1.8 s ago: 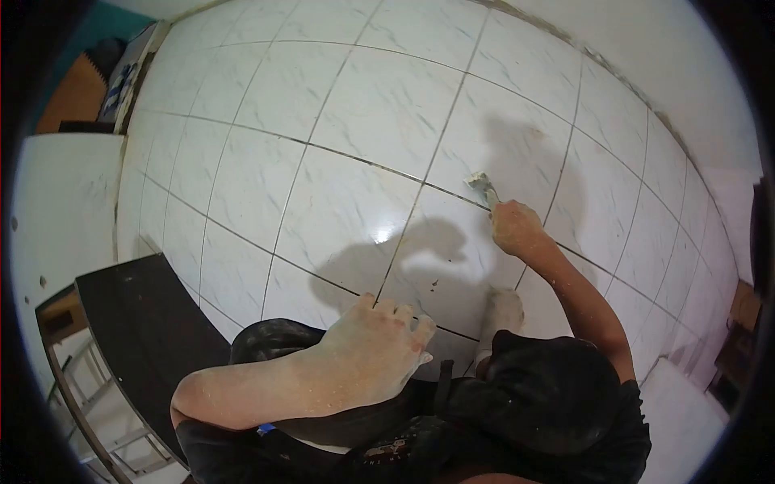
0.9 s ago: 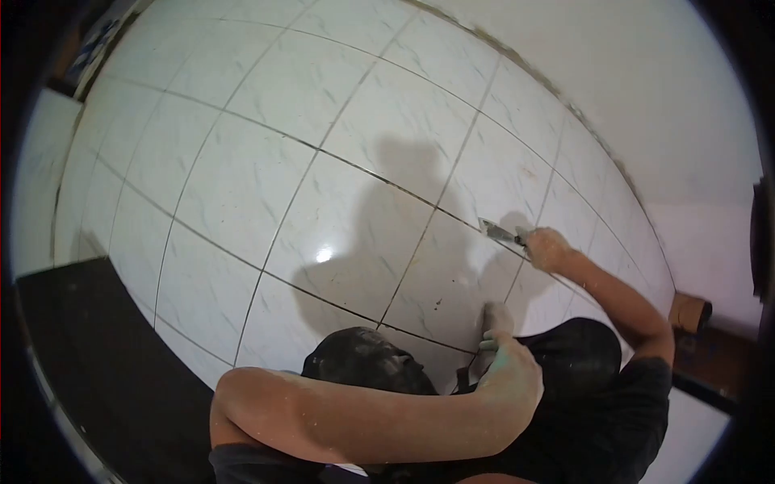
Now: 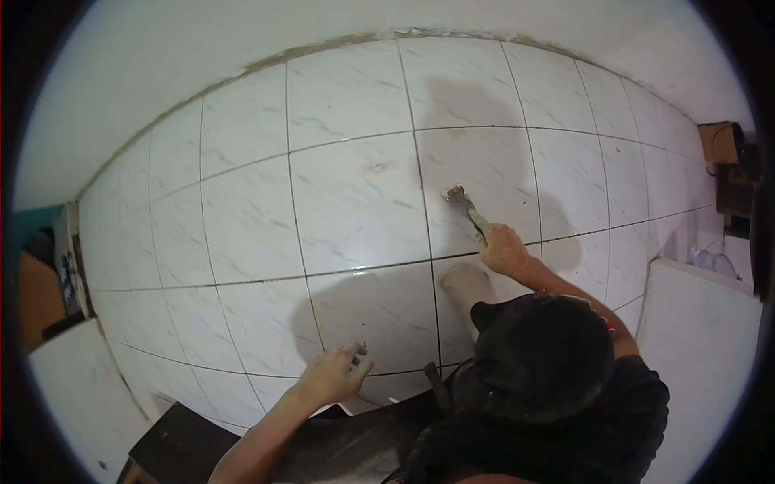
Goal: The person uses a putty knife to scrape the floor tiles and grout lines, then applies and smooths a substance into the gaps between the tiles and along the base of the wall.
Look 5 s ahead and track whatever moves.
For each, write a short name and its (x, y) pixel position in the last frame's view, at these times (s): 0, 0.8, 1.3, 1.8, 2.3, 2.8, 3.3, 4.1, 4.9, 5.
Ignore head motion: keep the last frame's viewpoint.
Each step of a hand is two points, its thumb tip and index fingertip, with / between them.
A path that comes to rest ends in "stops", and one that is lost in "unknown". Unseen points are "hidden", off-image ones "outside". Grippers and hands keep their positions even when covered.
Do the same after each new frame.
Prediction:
putty knife: (470, 212) (459, 166) (466, 159) (473, 155) (480, 145) (478, 156) (473, 149) (469, 155) (459, 151) (456, 148)
left hand: (372, 362)/(360, 355) (450, 153)/(448, 167) (459, 147)/(453, 157) (465, 145)/(461, 155) (469, 133)/(464, 139) (470, 144)/(466, 152) (462, 139)/(460, 151) (458, 142)/(455, 151) (448, 140)/(444, 155) (441, 141)/(440, 155)
right hand: (482, 239)/(480, 221) (460, 171)/(464, 183) (469, 161)/(472, 169) (478, 158)/(482, 164) (486, 141)/(492, 147) (482, 159)/(487, 162) (477, 146)/(483, 151) (471, 159)/(478, 159) (460, 152)/(467, 153) (459, 145)/(466, 146)

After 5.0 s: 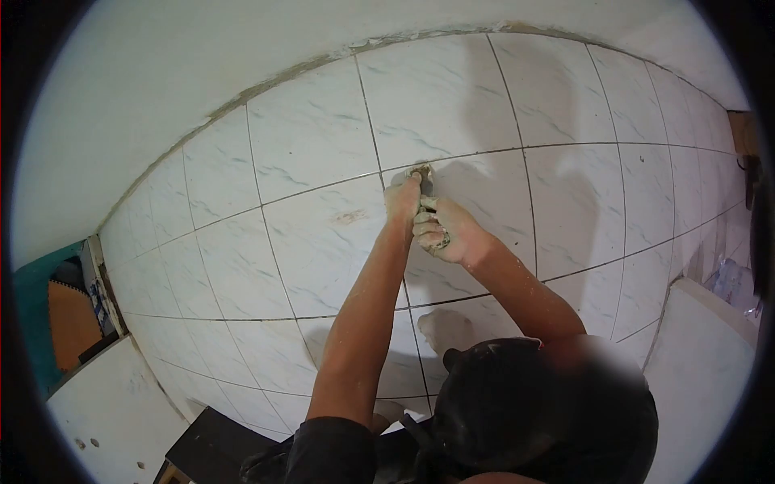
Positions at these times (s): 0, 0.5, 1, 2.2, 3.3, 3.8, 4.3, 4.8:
putty knife: (426, 192) (432, 208) (436, 197) (441, 193) (374, 252) (380, 241) (385, 229) (362, 225)
left hand: (415, 178)/(418, 191) (423, 184)/(422, 197) (428, 179)/(430, 187) (429, 177)/(434, 180) (369, 242)/(383, 248) (373, 229)/(383, 231) (355, 316)/(370, 319) (311, 440)/(303, 426)
right hand: (419, 202)/(425, 206) (427, 219)/(433, 224) (430, 202)/(440, 207) (434, 201)/(440, 202) (392, 284)/(385, 255) (397, 270)/(398, 267) (412, 249)/(391, 227) (391, 238)/(397, 235)

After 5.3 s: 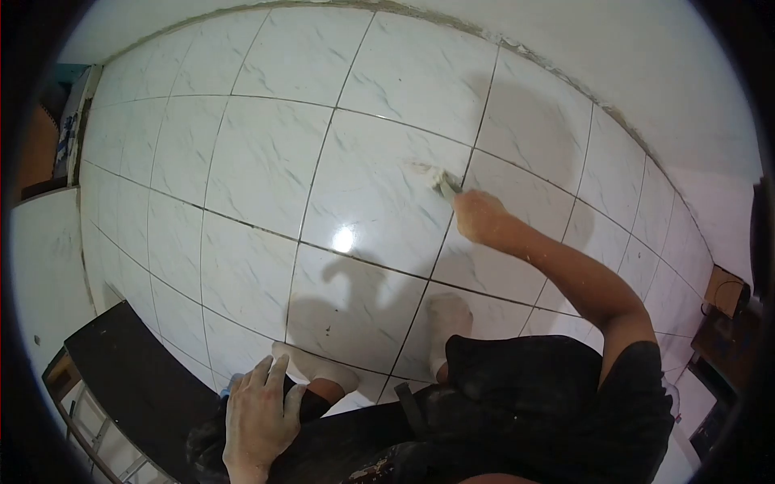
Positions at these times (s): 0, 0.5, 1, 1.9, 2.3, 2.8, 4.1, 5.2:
putty knife: (451, 189) (450, 193) (442, 184) (426, 181) (427, 186) (427, 178) (442, 186) (419, 169)
right hand: (462, 219)/(466, 217) (459, 211)/(460, 211) (451, 208)/(451, 208) (435, 203)/(437, 203) (435, 202)/(436, 202) (435, 197)/(436, 198) (445, 201)/(449, 199) (424, 189)/(432, 191)

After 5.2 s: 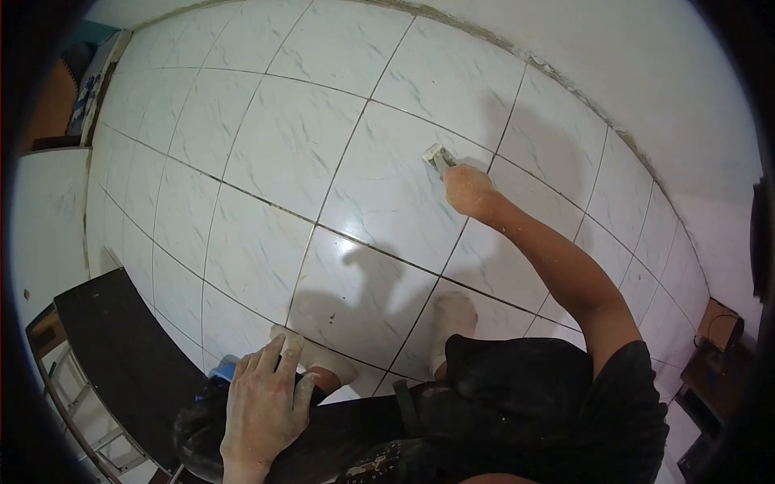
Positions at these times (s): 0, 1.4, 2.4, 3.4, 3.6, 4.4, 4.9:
putty knife: (444, 166) (475, 189) (473, 183) (468, 190) (459, 176) (455, 190) (452, 172)
left hand: (310, 379)/(292, 342) (312, 379)/(298, 340) (317, 381)/(301, 342) (319, 387)/(305, 347) (327, 391)/(314, 352) (307, 378)/(295, 340) (324, 380)/(312, 342)
right hand: (448, 186)/(454, 189) (480, 205)/(480, 207) (473, 204)/(479, 207) (471, 207)/(473, 208) (460, 194)/(467, 196) (451, 202)/(459, 207) (449, 193)/(455, 194)

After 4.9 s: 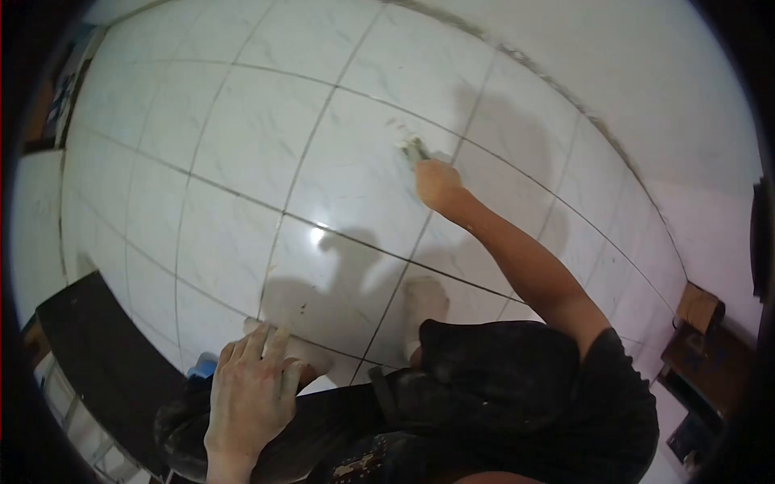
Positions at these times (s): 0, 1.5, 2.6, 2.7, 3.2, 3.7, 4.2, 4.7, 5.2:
putty knife: (419, 156) (527, 211) (568, 197) (569, 195) (565, 191) (570, 193) (563, 186) (508, 186) (555, 215)
left hand: (294, 369)/(280, 329) (334, 337)/(319, 311) unknown
right hand: (415, 176)/(422, 178) (516, 222)/(514, 225) (565, 199)/(572, 207) (567, 196)/(573, 204) (561, 195)/(570, 202) (565, 195)/(573, 201) (556, 190)/(566, 195) (505, 191)/(513, 192) (552, 222)/(565, 210)

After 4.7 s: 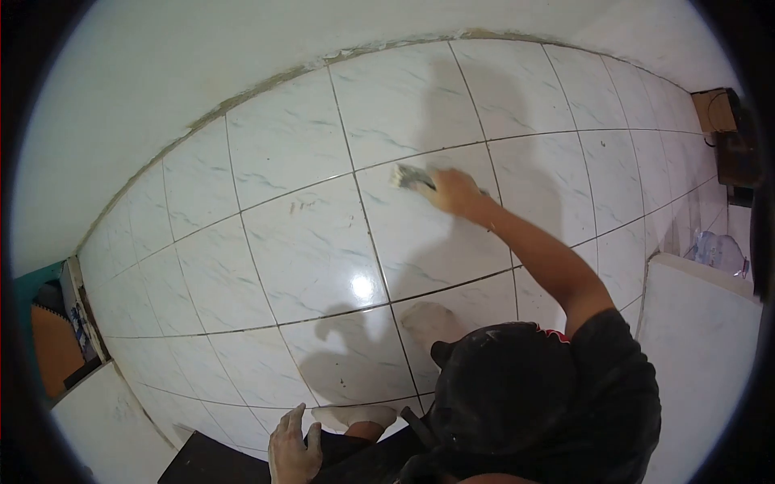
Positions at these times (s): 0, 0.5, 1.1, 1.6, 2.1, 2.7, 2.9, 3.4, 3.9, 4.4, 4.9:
putty knife: (420, 180) (491, 165) (477, 124) (496, 131) (498, 131) (496, 126) (496, 124) (490, 123) (506, 265) (451, 268) (521, 294)
right hand: (417, 189)/(432, 179) (493, 174)/(498, 151) (476, 141)/(478, 138) (500, 142)/(504, 143) (500, 142)/(502, 144) (499, 141)/(500, 143) (496, 137)/(497, 139) (493, 128)/(496, 130) (502, 276)/(508, 273) (454, 287)/(454, 278) (517, 303)/(523, 294)

